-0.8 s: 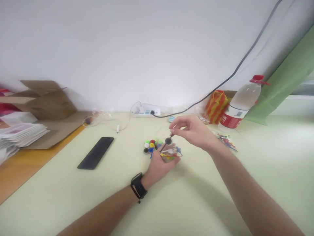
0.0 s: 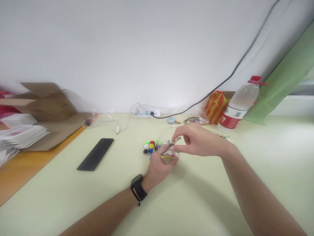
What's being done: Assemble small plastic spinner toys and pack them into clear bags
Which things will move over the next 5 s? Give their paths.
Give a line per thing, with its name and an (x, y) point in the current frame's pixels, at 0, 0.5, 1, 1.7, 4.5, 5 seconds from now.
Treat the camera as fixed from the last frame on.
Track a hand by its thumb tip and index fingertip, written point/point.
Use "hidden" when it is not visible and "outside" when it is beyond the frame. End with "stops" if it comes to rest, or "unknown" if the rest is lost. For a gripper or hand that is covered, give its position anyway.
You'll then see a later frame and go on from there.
clear bag of colorful spinners: (169, 155) (174, 159) (178, 164) (176, 168) (177, 165) (178, 165)
black spinner arrow with disc: (170, 146) (175, 154) (176, 156) (176, 159) stops
left hand: (179, 158)/(176, 147) (185, 164)/(184, 154) (179, 156)/(181, 155) (177, 150)/(177, 152) (173, 146)/(172, 145) (174, 147)/(172, 147)
right hand: (174, 148)/(175, 146) (182, 150)/(180, 157) (184, 152)/(181, 159) (177, 156)/(175, 148) unknown

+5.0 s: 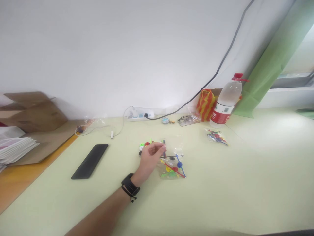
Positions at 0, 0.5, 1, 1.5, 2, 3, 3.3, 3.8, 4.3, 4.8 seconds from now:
clear bag of colorful spinners: (172, 165) (171, 165) (171, 172) (172, 168) (172, 171) (173, 171) (174, 173) (171, 177) (171, 173) (172, 167)
black spinner arrow with disc: (172, 158) (171, 158) (170, 164) (171, 161) (171, 164) (172, 165) (174, 166) (169, 170) (171, 165) (172, 161)
left hand: (167, 147)/(166, 147) (165, 148)/(165, 148) (168, 152)/(167, 150) (160, 147)/(163, 149) (170, 154)/(169, 152) (166, 152)/(167, 155) (168, 153)/(168, 156) (170, 157)/(170, 158) (168, 154)/(168, 154) (165, 152)/(166, 149)

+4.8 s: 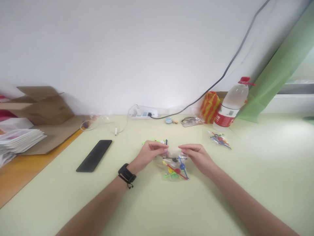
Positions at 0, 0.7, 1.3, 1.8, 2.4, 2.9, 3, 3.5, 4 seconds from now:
clear bag of colorful spinners: (175, 166) (174, 163) (174, 160) (174, 159) (174, 163) (173, 167) (174, 168) (178, 173) (192, 147)
black spinner arrow with disc: (175, 159) (174, 156) (173, 153) (174, 152) (175, 155) (174, 159) (174, 160) (178, 163) hidden
left hand: (169, 151)/(169, 148) (169, 150)/(168, 148) (167, 148)/(168, 146) (168, 149)/(169, 146) (171, 151)/(172, 145) (175, 155)/(175, 158) (175, 156)/(174, 158) (176, 160)/(171, 162) (169, 150)/(163, 161)
right hand: (181, 151)/(178, 148) (181, 149)/(180, 147) (183, 147)/(182, 148) (183, 147)/(181, 147) (182, 149)/(179, 153) (177, 155)/(177, 161) (178, 155)/(179, 161) (178, 160)/(178, 163) (193, 142)/(192, 144)

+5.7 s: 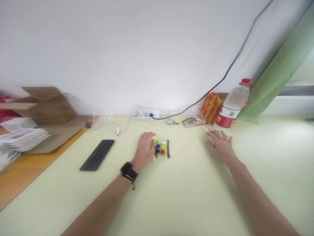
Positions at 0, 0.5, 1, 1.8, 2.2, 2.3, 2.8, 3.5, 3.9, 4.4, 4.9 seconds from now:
red plastic disc: hidden hidden hidden (175, 161) (175, 160) (176, 161) (173, 159) (175, 163) (176, 163) (180, 168) (171, 156)
red plastic arrow: (169, 153) (169, 153) (169, 153) (169, 153) (169, 153) (169, 153) (185, 162) (182, 158) (184, 157) (188, 146) (192, 143)
black plastic arrow: (168, 148) hidden hidden (186, 158) stops
blue plastic arrow: (167, 149) (167, 149) (167, 149) (167, 149) (167, 149) (167, 149) (167, 149) (185, 151) (184, 147) (184, 143) (184, 143)
bunch of green, yellow and white arrows: (166, 149) hidden hidden (179, 155) (180, 152) stops
black plastic disc: (158, 151) (158, 151) (161, 154) (164, 157) (166, 159) (167, 159) (167, 159) (169, 152) (170, 148) stops
blue plastic disc: (158, 146) (159, 148) hidden hidden (170, 152) (170, 155) (168, 152) (168, 151) (169, 145) stops
yellow plastic disc: (163, 147) (163, 147) (163, 147) (163, 147) (163, 147) (163, 147) (174, 153) (175, 155) (175, 150) stops
green plastic disc: (159, 142) (160, 140) (162, 145) (168, 147) (172, 148) (172, 147) (172, 145) (171, 140) stops
right hand: (207, 141)/(207, 132) (162, 154)/(156, 147) (165, 155)/(160, 155) (184, 144)/(184, 146) (185, 153)/(181, 152) (185, 156)/(180, 156) (187, 158)/(182, 158) (184, 156)/(180, 156) (186, 154)/(184, 157) (192, 146)/(191, 147) (180, 161)/(187, 159)

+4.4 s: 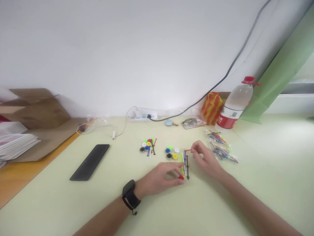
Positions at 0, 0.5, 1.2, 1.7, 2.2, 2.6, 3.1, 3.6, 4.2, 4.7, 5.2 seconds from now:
red plastic disc: (181, 177) (171, 162) (171, 158) (172, 160) (175, 163) (176, 165) (175, 163) (175, 160) (176, 156) stops
red plastic arrow: (189, 151) (193, 148) (199, 144) (180, 157) (169, 165) (171, 166) (172, 165) (173, 168) (178, 163) stops
left hand: (184, 181)/(184, 179) (179, 168)/(174, 163) (176, 163)/(175, 158) (178, 168)/(177, 160) (181, 170)/(181, 163) (181, 169)/(183, 164) (179, 168)/(182, 164) (180, 170)/(181, 168) (178, 163)/(177, 157) stops
right hand: (194, 150)/(192, 151) (181, 167)/(189, 166) (195, 146)/(191, 147) (186, 159)/(179, 159) (181, 169)/(177, 167) (184, 167)/(180, 167) (184, 169)/(179, 165) (183, 161)/(183, 160) (185, 159)/(181, 151) (185, 158)/(189, 164) (183, 159)/(182, 149)

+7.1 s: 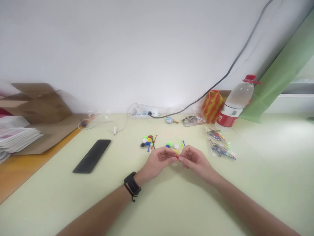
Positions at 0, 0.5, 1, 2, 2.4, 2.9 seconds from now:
left hand: (177, 159)/(176, 156) (177, 159)/(176, 155) (177, 159)/(175, 155) (173, 153)/(174, 149) (173, 155)/(172, 156) (174, 156)/(173, 158)
right hand: (180, 157)/(183, 159) (184, 153)/(184, 141) (184, 153)/(190, 163) (188, 146)/(193, 157) stops

